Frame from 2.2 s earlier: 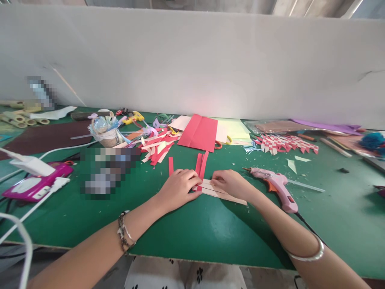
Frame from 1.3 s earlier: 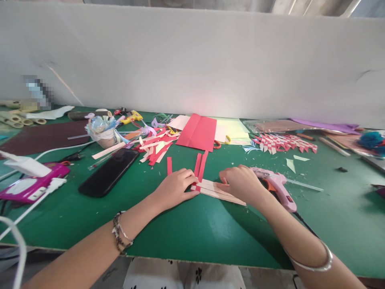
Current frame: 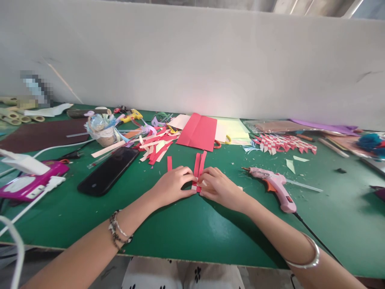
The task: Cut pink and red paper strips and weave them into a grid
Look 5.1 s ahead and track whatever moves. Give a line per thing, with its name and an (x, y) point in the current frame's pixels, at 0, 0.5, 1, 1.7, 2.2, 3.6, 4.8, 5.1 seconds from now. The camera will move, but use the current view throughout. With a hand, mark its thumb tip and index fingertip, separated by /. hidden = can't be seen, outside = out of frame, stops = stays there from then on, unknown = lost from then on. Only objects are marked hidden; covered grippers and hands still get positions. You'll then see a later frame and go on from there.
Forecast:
left hand: (195, 190)/(199, 183) (195, 190)/(198, 183) (193, 191)/(193, 187) (188, 185)/(193, 188) (188, 185)/(192, 189) (196, 189)/(196, 188) (194, 187)/(196, 190) (195, 186)/(198, 173)
right hand: (201, 192)/(199, 186) (201, 192)/(198, 187) (200, 192)/(198, 185) (195, 189)/(198, 183) (195, 187)/(197, 186) (200, 192)/(201, 188) (200, 190)/(200, 189) (202, 190)/(203, 178)

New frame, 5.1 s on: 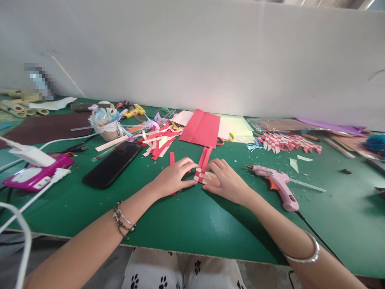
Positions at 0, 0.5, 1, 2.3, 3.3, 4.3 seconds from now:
red paper strip: (172, 161) (172, 161) (172, 161) (172, 161) (172, 161) (175, 177)
red paper strip: hidden hidden hidden hidden (166, 141) (179, 155)
left hand: (197, 181)/(200, 169) (198, 183)/(203, 170) (200, 183)/(200, 170) (201, 186)/(204, 179) (178, 160)/(179, 156) (181, 158)/(179, 155)

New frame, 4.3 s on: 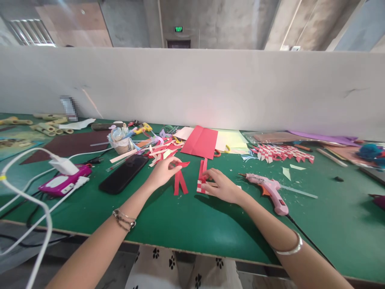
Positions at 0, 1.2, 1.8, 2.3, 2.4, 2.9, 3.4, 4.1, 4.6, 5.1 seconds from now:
woven pink and red paper strip grid: (203, 185) (211, 189) (195, 190) (199, 189) (199, 189) (197, 191) (192, 186) (196, 191) (197, 187) (199, 185)
red paper strip: (177, 181) (217, 162) (240, 162) (244, 149) (259, 135) (241, 164) (213, 181) (210, 181) (206, 186) (210, 181)
red paper strip: (180, 165) (224, 178) (244, 163) (247, 157) (260, 150) (244, 165) (216, 182) (213, 187) (213, 186) (220, 194)
left hand: (182, 166)/(181, 164) (204, 202)/(208, 185) (185, 207)/(192, 186) (194, 198)/(192, 192) (194, 194)/(192, 191) (187, 197)/(194, 191) (192, 196)/(198, 182) (190, 200)/(197, 180) (193, 190)/(199, 178) (188, 181)/(187, 182)
right hand: (202, 184)/(203, 180) (239, 156)/(235, 147) (256, 148)/(253, 142) (273, 131)/(272, 122) (292, 123)/(293, 113) (255, 147)/(251, 136) (211, 202)/(193, 203) (215, 180)/(202, 180) (212, 187)/(201, 187) (218, 182)/(207, 180)

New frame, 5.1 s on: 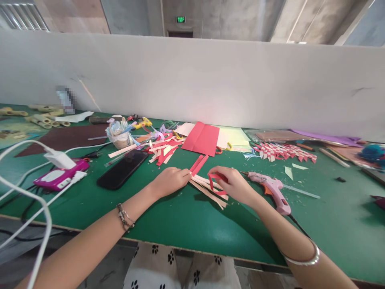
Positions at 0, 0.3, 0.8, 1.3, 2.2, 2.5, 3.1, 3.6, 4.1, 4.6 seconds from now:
woven pink and red paper strip grid: (200, 182) (197, 189) (197, 190) (192, 186) (195, 189) (194, 189) (195, 189) (195, 188) (197, 188) (199, 185)
red paper strip: (212, 179) (212, 178) (210, 187) (202, 196) (205, 192) (203, 191) (201, 179) (199, 180) (201, 181) (189, 184)
red paper strip: (221, 192) (219, 189) (218, 194) (210, 195) (208, 199) (207, 198) (206, 193) (207, 192) (214, 184) (211, 182)
left hand: (189, 178)/(187, 179) (181, 186)/(185, 184) (188, 188)/(196, 183) (185, 187)/(190, 179) (187, 187)/(192, 171) (187, 190)/(198, 176) (191, 190)/(194, 170) (189, 185)/(190, 164) (191, 183)/(190, 165) (190, 177)/(187, 165)
right hand: (220, 179)/(208, 178) (219, 180)/(208, 179) (215, 186)/(205, 184) (205, 197)/(197, 190) (208, 191)/(206, 186) (210, 191)/(208, 191) (206, 192)/(208, 193) (207, 191)/(208, 193) (207, 185)/(206, 191) (210, 184)/(215, 190)

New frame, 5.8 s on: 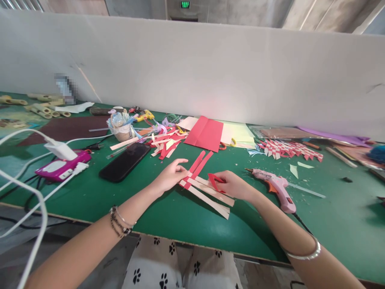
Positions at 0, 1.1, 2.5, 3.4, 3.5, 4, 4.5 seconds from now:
woven pink and red paper strip grid: (198, 184) (189, 186) (196, 197) (197, 197) stops
red paper strip: (197, 170) (191, 169) (194, 178) (192, 177) stops
red paper strip: (215, 181) (221, 170) stops
left hand: (191, 171)/(189, 162) (183, 192)/(186, 179) (187, 203)/(191, 185) (191, 206)/(193, 199) (191, 206)/(193, 201) (195, 210)/(195, 211) (187, 205)/(198, 200)
right hand: (214, 183)/(220, 188) (193, 199)/(191, 186) (198, 207)/(195, 192) (198, 205)/(192, 190) (198, 206)/(191, 190) (197, 209)/(191, 191) (194, 204)/(192, 192)

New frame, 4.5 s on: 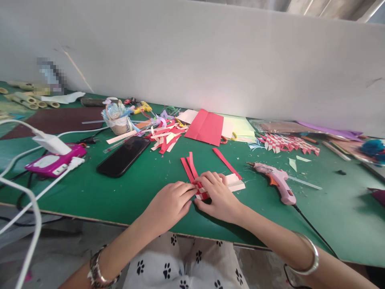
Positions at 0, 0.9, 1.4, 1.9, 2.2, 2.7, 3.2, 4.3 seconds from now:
red paper strip: (194, 170) (193, 172) (195, 174) (199, 175) stops
left hand: (190, 199)/(202, 193) (189, 201)/(200, 193) (189, 201)/(203, 196) (197, 201)/(199, 184) (200, 202)/(202, 190) (197, 206)/(201, 199) (201, 227)/(202, 203) (202, 241)/(203, 205)
right hand: (198, 197)/(195, 186) (200, 198)/(195, 188) (208, 202)/(202, 185) (212, 200)/(205, 189) (210, 204)/(203, 191) (209, 202)/(202, 190) (208, 202)/(203, 190) (222, 199)/(215, 190)

